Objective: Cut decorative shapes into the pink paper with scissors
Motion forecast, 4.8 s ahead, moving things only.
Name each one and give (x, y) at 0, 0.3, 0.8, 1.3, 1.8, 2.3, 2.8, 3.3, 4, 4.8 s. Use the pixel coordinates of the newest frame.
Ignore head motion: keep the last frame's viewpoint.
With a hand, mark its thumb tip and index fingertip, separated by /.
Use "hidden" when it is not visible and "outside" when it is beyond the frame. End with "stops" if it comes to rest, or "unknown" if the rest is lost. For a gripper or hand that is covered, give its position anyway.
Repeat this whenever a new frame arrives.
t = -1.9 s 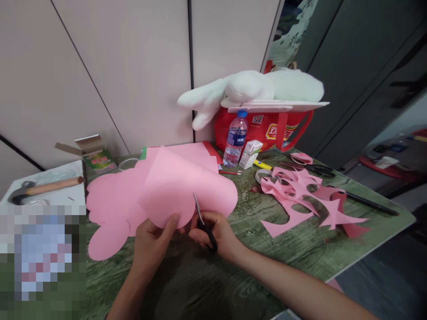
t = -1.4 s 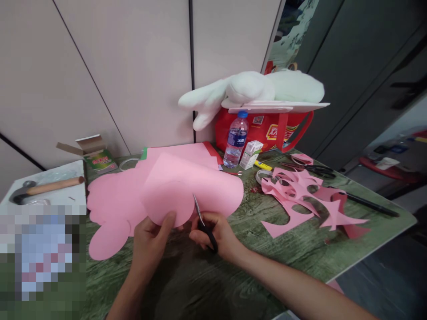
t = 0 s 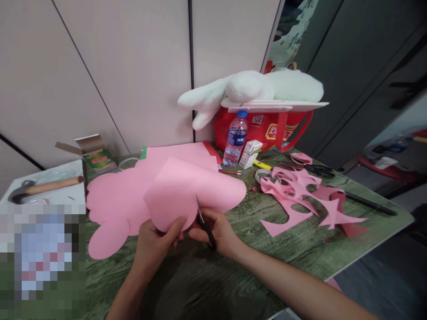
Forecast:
pink paper sheet: (191, 191) (191, 189) (192, 194) (193, 193) (194, 193) (195, 193) (194, 193) (197, 195) (200, 198) (199, 198)
left hand: (184, 219)/(180, 240) (184, 218)/(180, 239) (181, 218)/(177, 238) (177, 213)/(172, 228) (176, 213)/(169, 225) (175, 211)/(169, 218) (171, 207)/(172, 226) (180, 212)/(170, 244) stops
right hand: (188, 237)/(188, 230) (189, 236)/(190, 232) (189, 234)/(195, 231) (187, 234)/(194, 231) (187, 235)/(194, 231) (186, 234)/(195, 233) (185, 238)/(193, 236) (181, 247)/(188, 230) (185, 240)/(188, 232) (183, 241)/(191, 233)

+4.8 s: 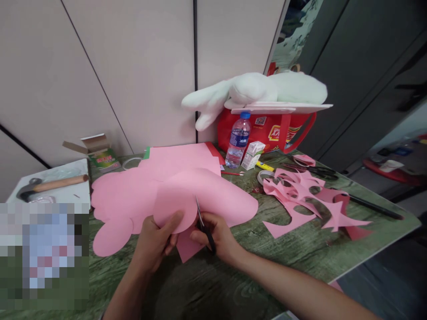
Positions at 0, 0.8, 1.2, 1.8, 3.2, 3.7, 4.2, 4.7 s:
left hand: (185, 212)/(172, 244) (175, 206)/(177, 237) (173, 208)/(173, 235) (174, 209)/(169, 236) stops
right hand: (187, 240)/(194, 232) (188, 239)/(195, 234) (187, 238)/(195, 236) (186, 245)/(195, 235) (187, 246)/(198, 232) (187, 246)/(197, 235) (188, 253)/(199, 234) (188, 247)/(199, 234)

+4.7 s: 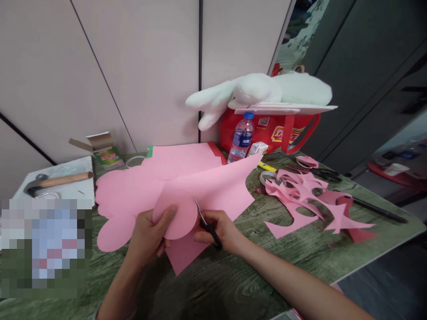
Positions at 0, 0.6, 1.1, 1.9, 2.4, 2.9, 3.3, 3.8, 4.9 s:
left hand: (178, 207)/(171, 232) (176, 206)/(169, 234) (175, 206)/(167, 230) (196, 215)/(194, 235) (196, 215)/(188, 240) (194, 215)/(188, 240) (195, 216)/(188, 241) (194, 216)/(188, 240) (191, 214)/(186, 238)
right hand: (190, 244)/(201, 232) (190, 243)/(200, 234) (191, 240)/(201, 233) (194, 241)/(201, 227) (197, 244)/(201, 225) (196, 242)/(201, 226) (198, 244)/(200, 226) (199, 239)/(200, 228) (196, 240)/(202, 227)

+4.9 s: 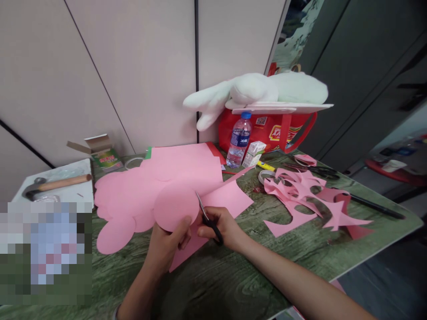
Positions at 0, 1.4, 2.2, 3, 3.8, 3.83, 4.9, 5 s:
left hand: (190, 215)/(185, 238) (184, 213)/(176, 239) (194, 215)/(193, 238) (193, 218)/(193, 240) (192, 217)/(188, 244) (192, 217)/(189, 244) (186, 214)/(188, 240) unknown

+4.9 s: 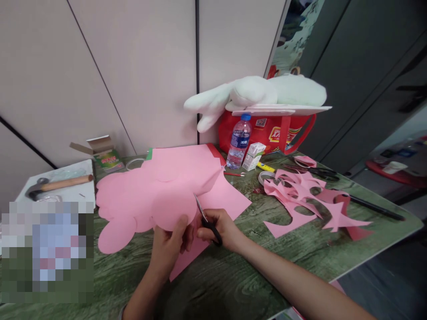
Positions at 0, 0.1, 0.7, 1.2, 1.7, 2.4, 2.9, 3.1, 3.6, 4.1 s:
right hand: (194, 240)/(201, 232) (194, 241)/(199, 234) (198, 251)/(200, 228) (194, 248)/(200, 228) (194, 244)/(200, 229) (192, 243)/(198, 229) (193, 242)/(200, 230) (193, 243)/(200, 232) (195, 251)/(200, 228) (194, 249)/(199, 227)

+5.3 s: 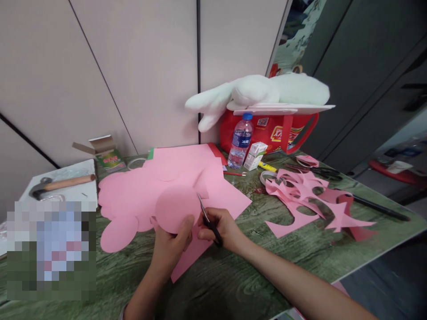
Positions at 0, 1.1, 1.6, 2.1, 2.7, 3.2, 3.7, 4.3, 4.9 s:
black-handled scissors: (209, 223) (208, 226) (209, 226) (209, 224) (209, 224) (209, 224) (211, 221) (212, 218) (227, 206)
pink paper circle: (177, 210) hidden hidden (178, 210) (177, 207) (176, 203) (183, 206) (181, 205) (188, 205)
right hand: (193, 242)/(200, 228) (194, 250)/(200, 228) (195, 247)/(202, 228) (194, 244)/(201, 228) (192, 242)/(201, 230) (195, 242)/(203, 230) (195, 241)/(204, 225) (193, 231)/(203, 221) (211, 204)/(214, 205)

